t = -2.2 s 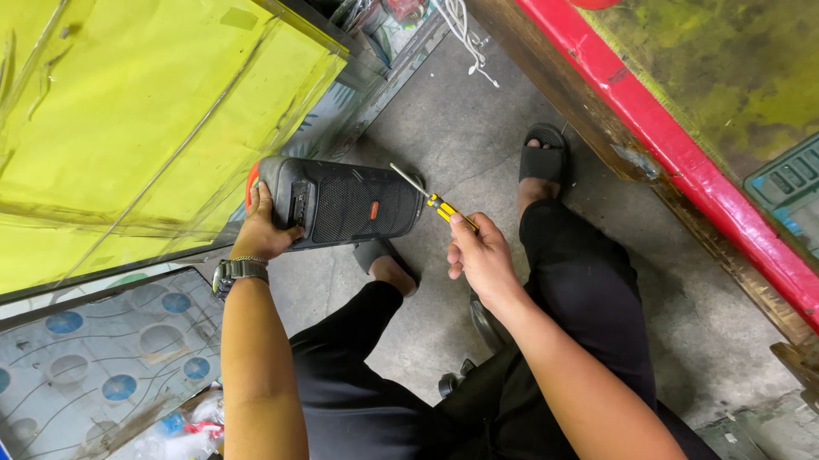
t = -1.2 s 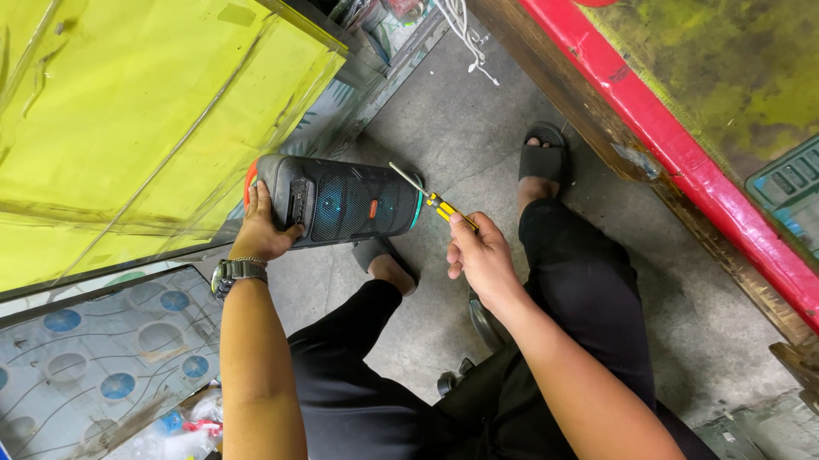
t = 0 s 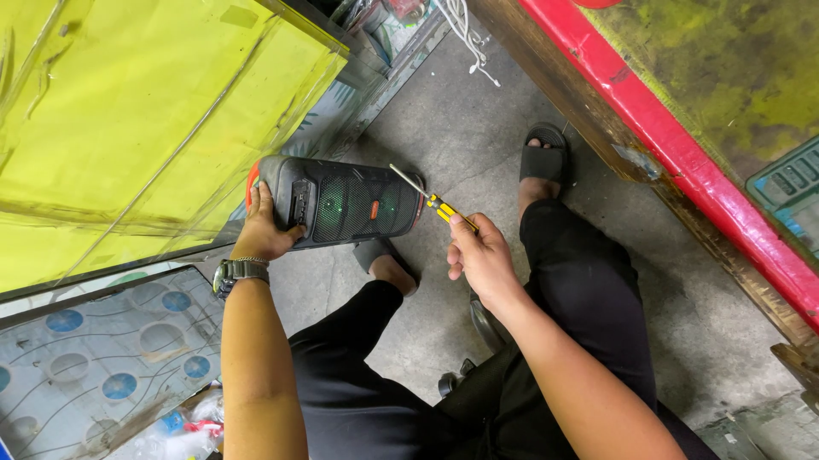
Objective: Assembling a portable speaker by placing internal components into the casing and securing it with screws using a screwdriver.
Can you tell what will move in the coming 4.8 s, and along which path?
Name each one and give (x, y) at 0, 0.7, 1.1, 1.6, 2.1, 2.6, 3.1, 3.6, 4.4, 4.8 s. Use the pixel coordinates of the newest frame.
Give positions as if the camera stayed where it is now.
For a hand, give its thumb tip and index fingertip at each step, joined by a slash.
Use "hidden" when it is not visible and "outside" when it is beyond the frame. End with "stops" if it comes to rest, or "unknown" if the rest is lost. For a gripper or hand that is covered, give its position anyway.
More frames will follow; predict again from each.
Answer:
black portable speaker: hidden hidden hidden (335, 197) (337, 179) (343, 170) (340, 187) stops

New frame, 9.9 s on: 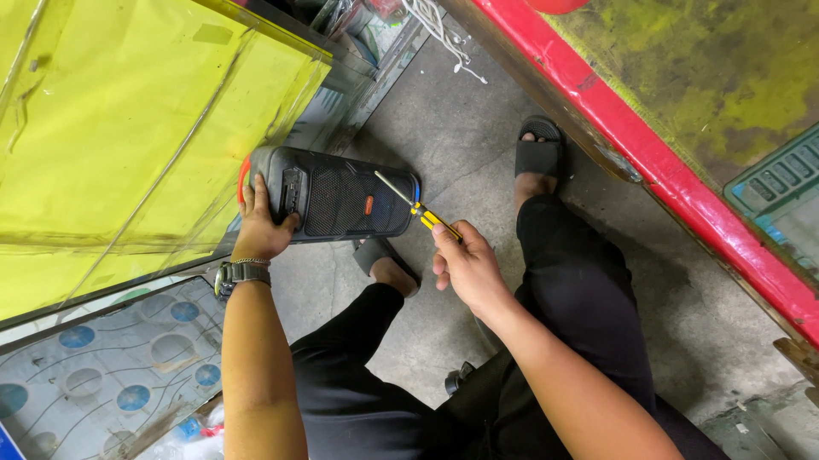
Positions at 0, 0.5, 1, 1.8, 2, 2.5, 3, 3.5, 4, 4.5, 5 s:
left hand: (299, 220)/(256, 177) (296, 224)/(252, 184) (293, 227)/(249, 192) (292, 224)/(249, 189) (292, 221)/(249, 189) (294, 221)/(250, 186) (293, 221)/(249, 188) (292, 221)/(251, 185) (287, 225)/(251, 187) (292, 234)/(250, 192) (293, 221)/(251, 184)

